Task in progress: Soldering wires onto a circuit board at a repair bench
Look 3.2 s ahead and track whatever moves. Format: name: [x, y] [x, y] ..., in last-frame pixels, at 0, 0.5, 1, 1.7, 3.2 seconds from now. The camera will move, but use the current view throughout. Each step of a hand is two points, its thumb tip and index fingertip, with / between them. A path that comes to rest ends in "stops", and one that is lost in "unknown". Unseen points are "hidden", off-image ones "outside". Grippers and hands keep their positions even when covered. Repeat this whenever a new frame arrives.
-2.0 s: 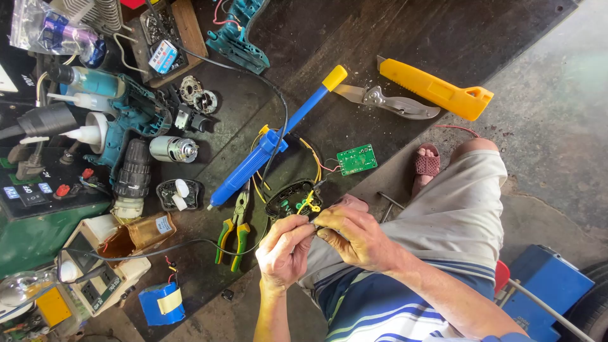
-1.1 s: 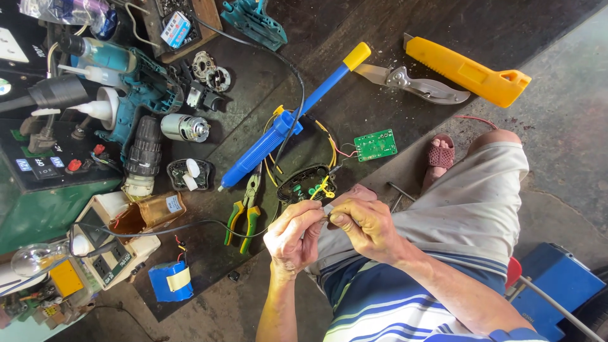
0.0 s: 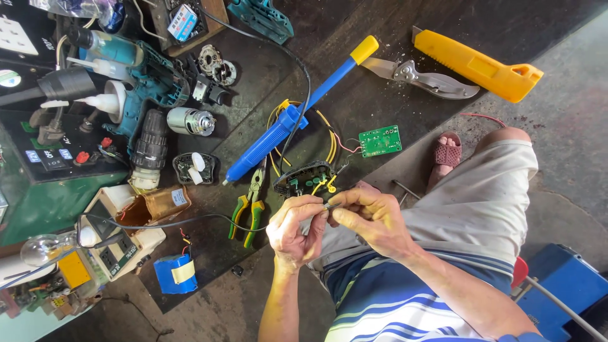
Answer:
knotted yellow wire: [325, 185] [326, 185] [325, 184] [323, 179] [309, 174]
left hand: [325, 209]/[323, 208] [329, 209]/[328, 207] [319, 210]/[321, 208] [325, 204]/[327, 202] [302, 200]/[309, 198]
right hand: [335, 215]/[330, 207] [336, 209]/[332, 207] [345, 197]/[342, 198] [337, 203]/[331, 203] [431, 106]/[428, 104]

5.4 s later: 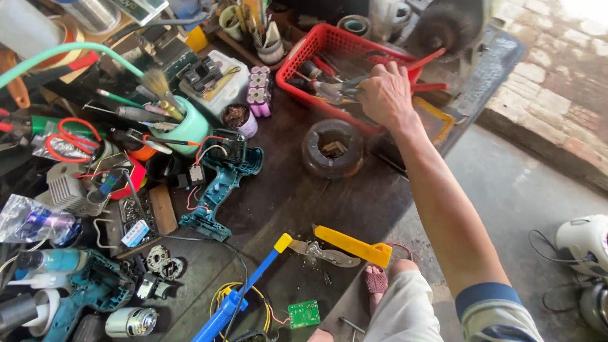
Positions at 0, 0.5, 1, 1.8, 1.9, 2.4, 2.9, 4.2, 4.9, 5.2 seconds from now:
teal-handled wire cutters: [353, 87] [374, 203] [396, 327] outside outside outside outside outside outside outside
small beige stone: hidden hidden hidden hidden [290, 292] [332, 221] stops

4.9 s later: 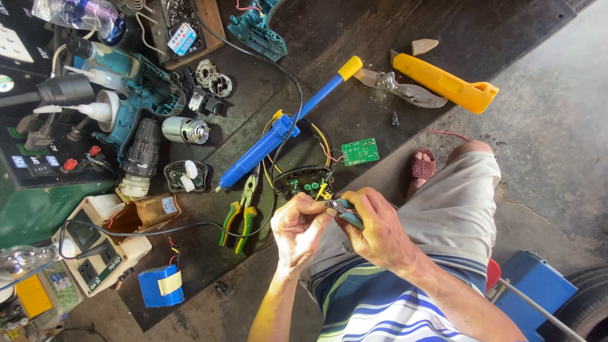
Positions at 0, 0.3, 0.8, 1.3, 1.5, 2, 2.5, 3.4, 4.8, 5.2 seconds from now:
teal-handled wire cutters: [347, 213] [348, 213] [349, 214] [348, 218] [347, 218] [359, 211] [428, 195] [534, 38] [464, 33] [464, 33]
knotted yellow wire: [323, 192] [323, 192] [322, 186] [321, 186] [320, 186] [318, 187] [317, 171] [317, 171] [300, 174] [303, 166]
left hand: [333, 211]/[326, 209] [335, 210]/[325, 208] [329, 210]/[332, 202] [324, 208]/[333, 208] [325, 209]/[328, 209] [308, 195]/[317, 201] [321, 101]/[324, 107] [359, 46]/[354, 63] [290, 174]/[297, 170] [295, 173]/[297, 170]
right hand: [336, 216]/[341, 202] [336, 216]/[339, 208] [338, 219]/[346, 211] [339, 220]/[350, 210] [339, 222]/[354, 213] [346, 215]/[356, 202] [409, 197]/[414, 182] [501, 65]/[541, 32] [293, 168]/[302, 171] [306, 166]/[307, 166]

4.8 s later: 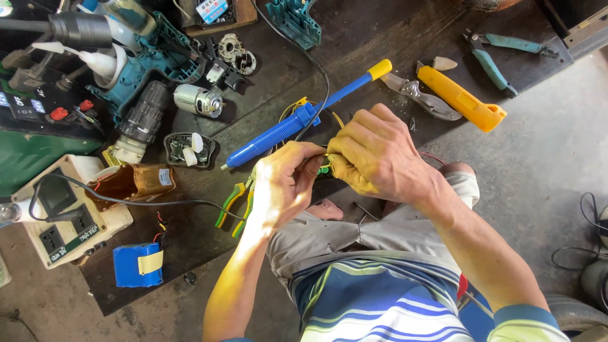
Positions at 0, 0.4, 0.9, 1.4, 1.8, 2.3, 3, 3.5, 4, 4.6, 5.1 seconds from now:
small green circuit board: hidden hidden hidden hidden hidden [384, 142] [363, 173] [359, 196] [362, 200] stops
knotted yellow wire: [328, 157] [329, 151] [332, 148] [336, 145] [334, 156] stops
left hand: [320, 155]/[328, 152] [322, 155]/[326, 152] [322, 153]/[328, 153] [327, 152]/[334, 153] [324, 147]/[331, 149] [315, 161]/[310, 142] [356, 186]/[353, 167] [351, 195]/[350, 177] [355, 203]/[355, 181] [354, 201]/[358, 183] [354, 199]/[355, 178]
right hand: [329, 148]/[335, 153] [337, 149]/[337, 150] [335, 152]/[337, 153] [337, 145]/[340, 150] [334, 145]/[340, 142] [386, 154]/[403, 130] [375, 178]/[377, 169] [366, 204]/[371, 201] [367, 208]/[386, 197] [360, 212]/[392, 199] [360, 210]/[392, 197]

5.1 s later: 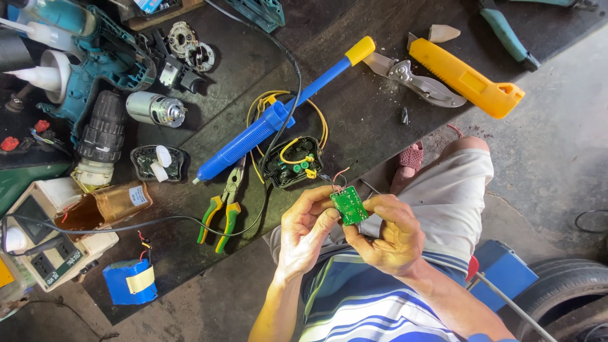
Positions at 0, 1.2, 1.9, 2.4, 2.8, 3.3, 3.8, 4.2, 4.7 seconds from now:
small green circuit board: [349, 205] [361, 148] stops
green and yellow pliers: hidden [220, 213] [220, 213] [220, 213] [220, 213] [220, 213] [227, 211] [254, 253] [351, 257]
black power cable: [265, 161] [265, 161] [259, 197] [211, 177] [266, 154] [250, 186] stops
left hand: [335, 210]/[337, 185] [260, 282]/[270, 267] [220, 258]/[216, 245] [164, 238]/[159, 234] [87, 297]/[79, 290] [26, 275]/[14, 270] [41, 324]/[39, 324] [248, 272]/[263, 260] [338, 296]/[333, 285]
right hand: [346, 218]/[377, 209] [390, 160]/[403, 143] [288, 107]/[264, 98] [256, 87]/[247, 76] [285, 83]/[273, 63] [308, 172]/[303, 166] [232, 259]/[227, 241] [292, 305]/[278, 291] [383, 274]/[364, 235]

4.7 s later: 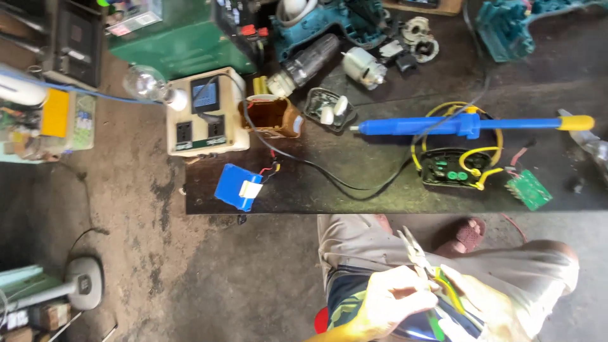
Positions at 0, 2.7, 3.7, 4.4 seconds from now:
small green circuit board: [529, 190] [515, 192] [456, 270] [453, 272]
green and yellow pliers: [432, 280] outside hidden hidden
left hand: [435, 301]/[431, 289] [488, 262]/[481, 273] [437, 273]/[436, 258] [432, 276]/[433, 262]
right hand: [436, 316]/[436, 271] [502, 209]/[537, 198] [463, 286]/[461, 277] [450, 296]/[459, 275]

